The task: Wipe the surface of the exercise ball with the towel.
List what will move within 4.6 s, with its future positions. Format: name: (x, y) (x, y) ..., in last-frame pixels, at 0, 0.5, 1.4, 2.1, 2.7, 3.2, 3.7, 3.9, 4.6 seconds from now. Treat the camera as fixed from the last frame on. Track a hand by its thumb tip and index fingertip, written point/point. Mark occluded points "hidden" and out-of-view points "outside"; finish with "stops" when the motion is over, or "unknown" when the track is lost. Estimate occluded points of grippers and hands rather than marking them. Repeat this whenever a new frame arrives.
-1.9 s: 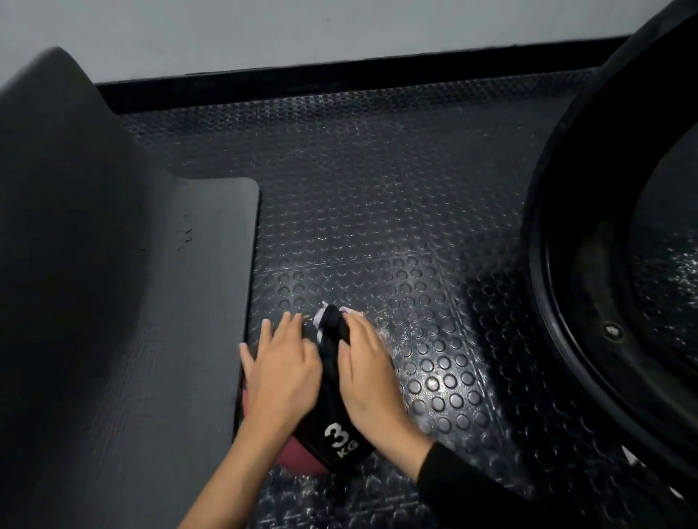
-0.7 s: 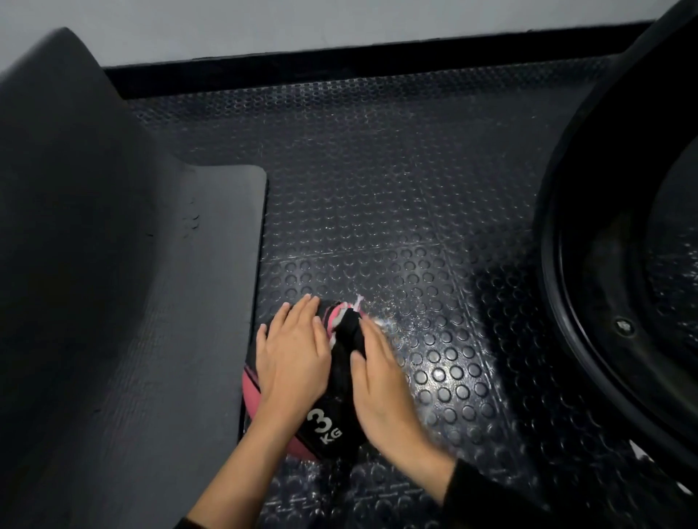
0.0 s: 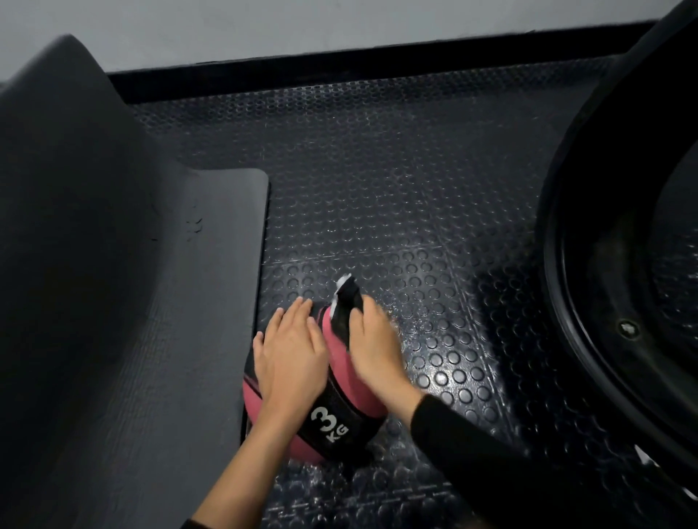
pink and black medicine ball: (318, 384) (314, 386) (312, 387) (335, 394) (339, 378) (338, 371) (339, 364) (342, 364) (362, 377)
black towel with white trim: (347, 308) (338, 342) (381, 349) (348, 354) (347, 317) (355, 328) (324, 390) (342, 372) (392, 327)
left hand: (307, 317)/(306, 296) (296, 319)/(294, 300) (287, 330)/(284, 305) (309, 349)/(309, 319) (304, 318)/(307, 300) (291, 307)/(300, 293) (292, 298)/(299, 289) (300, 296)/(308, 284) (291, 352)/(305, 341)
right hand: (358, 309)/(351, 306) (347, 342)/(346, 314) (376, 324)/(355, 355) (358, 346)/(356, 323) (366, 316)/(355, 290) (369, 326)/(361, 302) (336, 414)/(327, 369) (352, 368)/(349, 325) (400, 321)/(399, 312)

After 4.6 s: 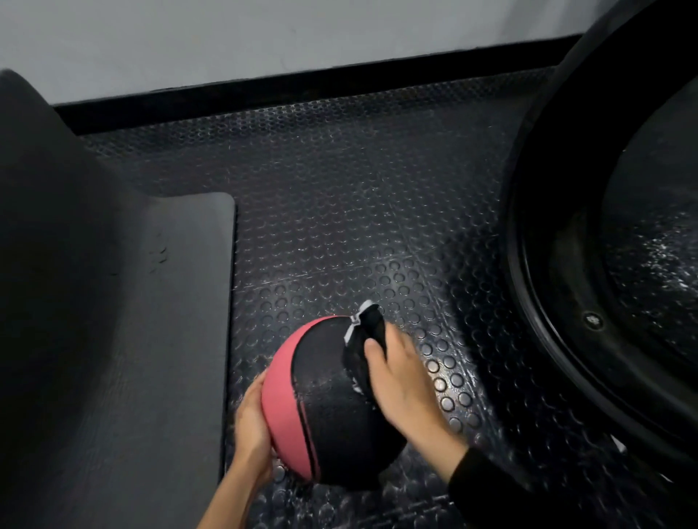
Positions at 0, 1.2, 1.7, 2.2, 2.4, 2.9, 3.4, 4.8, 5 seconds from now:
pink and black medicine ball: (339, 398) (319, 413) (317, 406) (318, 403) (314, 404) (315, 400) (314, 394) (331, 411) (331, 404)
black towel with white trim: (364, 344) (301, 347) (313, 318) (295, 347) (297, 372) (332, 328) (365, 331) (328, 380) (334, 343)
left hand: (264, 380)/(278, 367) (279, 357)/(283, 332) (277, 344)/(287, 322) (268, 341)/(277, 321) (266, 345)/(277, 325) (263, 339)/(277, 319) (256, 334)/(269, 318) (305, 348)/(316, 324) (308, 339)/(316, 317)
right hand: (371, 337)/(371, 328) (315, 340)/(305, 327) (324, 312)/(320, 315) (311, 347)/(301, 325) (315, 366)/(301, 335) (344, 319)/(335, 323) (373, 328)/(360, 334) (341, 372)/(331, 347) (347, 334)/(340, 325)

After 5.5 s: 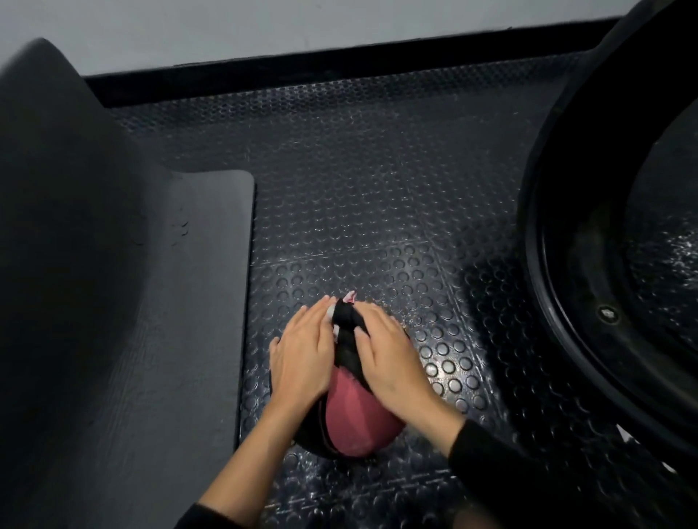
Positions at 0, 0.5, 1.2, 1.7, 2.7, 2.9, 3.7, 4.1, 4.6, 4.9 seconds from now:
black towel with white trim: (347, 335) (333, 324) (322, 322) (343, 307) (331, 301) (313, 340) (396, 333) (340, 326) (325, 334) (328, 321)
left hand: (324, 314)/(335, 293) (308, 328)/(317, 304) (315, 322)/(330, 324) (331, 318)/(335, 301) (301, 320)/(307, 301) (294, 324)/(307, 306) (300, 319)/(295, 304) (321, 323)/(320, 304) (300, 304)/(311, 301) (309, 300)/(317, 289)
right hand: (359, 325)/(347, 305) (347, 309)/(340, 306) (336, 315)/(328, 308) (356, 299)/(351, 299) (345, 294)/(342, 298) (325, 327)/(313, 316) (402, 321)/(396, 326) (353, 316)/(344, 301) (340, 339)/(330, 310) (341, 308)/(331, 294)

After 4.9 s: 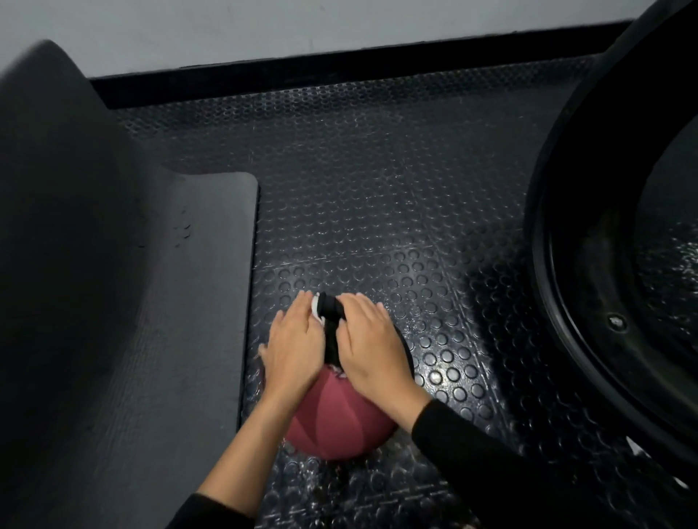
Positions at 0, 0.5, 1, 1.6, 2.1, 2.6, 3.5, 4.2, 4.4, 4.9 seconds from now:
black towel with white trim: (332, 328) (349, 309) (361, 314) (364, 331) (360, 314) (335, 350) (399, 360) (331, 363) (341, 337) (327, 370)
left hand: (312, 307)/(320, 295) (321, 315)/(322, 292) (306, 318)/(314, 293) (302, 328)/(311, 299) (296, 316)/(303, 295) (303, 317)/(309, 296) (282, 314)/(297, 295) (316, 332)/(311, 304) (320, 327)/(314, 301) (312, 313)/(307, 296)
right hand: (345, 316)/(335, 300) (361, 297)/(355, 292) (369, 311)/(365, 304) (366, 315)/(368, 297) (366, 301)/(362, 289) (345, 332)/(338, 312) (393, 331)/(373, 348) (340, 344)/(333, 318) (353, 315)/(343, 301) (338, 369)/(332, 330)

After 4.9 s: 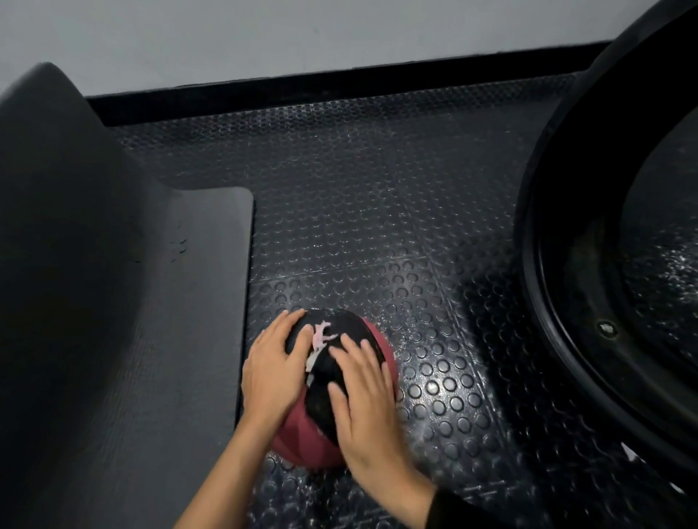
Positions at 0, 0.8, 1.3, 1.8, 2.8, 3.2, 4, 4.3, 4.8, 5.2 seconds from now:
pink and black medicine ball: (325, 388) (326, 389) (321, 390) (317, 383) (339, 393) (345, 399) (344, 392) (341, 392) (334, 393) (331, 392)
black towel with white trim: (325, 382) (329, 387) (325, 385) (331, 349) (411, 372) (377, 379) (337, 370) (353, 324) (341, 337) (347, 321)
left hand: (309, 325)/(303, 308) (311, 330)/(307, 309) (294, 330)/(295, 312) (281, 324)/(281, 310) (300, 341)/(305, 319) (308, 344)/(287, 328) (309, 330)/(301, 318) (297, 334)/(291, 323) (289, 335)/(285, 324) (277, 341)/(277, 328)
right hand: (336, 380)/(329, 341) (343, 381)/(333, 341) (337, 382)/(333, 340) (347, 338)/(341, 316) (405, 347)/(395, 359) (380, 379)/(386, 346) (344, 377)/(337, 345) (362, 305)/(356, 309) (354, 324)/(348, 311) (360, 309)/(353, 316)

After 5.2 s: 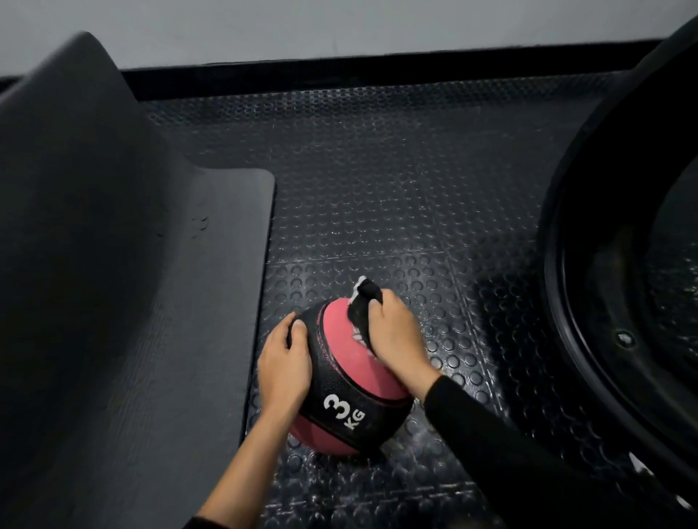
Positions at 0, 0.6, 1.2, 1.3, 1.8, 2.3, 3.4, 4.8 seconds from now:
pink and black medicine ball: (342, 376) (338, 378) (337, 379) (338, 376) (340, 366) (342, 362) (338, 359) (351, 383)
black towel with white trim: (363, 309) (348, 351) (383, 323) (377, 311) (362, 341) (387, 308) (354, 341) (399, 330)
left hand: (294, 322)/(294, 310) (321, 325)/(319, 299) (312, 326)/(315, 303) (312, 319)/(317, 298) (313, 299)/(319, 285) (332, 311)/(336, 286) (323, 309)/(327, 285) (343, 316)/(346, 300)
right hand: (377, 298)/(370, 305) (364, 337)/(354, 311) (388, 307)/(376, 315) (391, 307)/(383, 312) (374, 336)/(377, 310) (397, 302)/(388, 300) (371, 330)/(367, 306) (409, 328)/(406, 301)

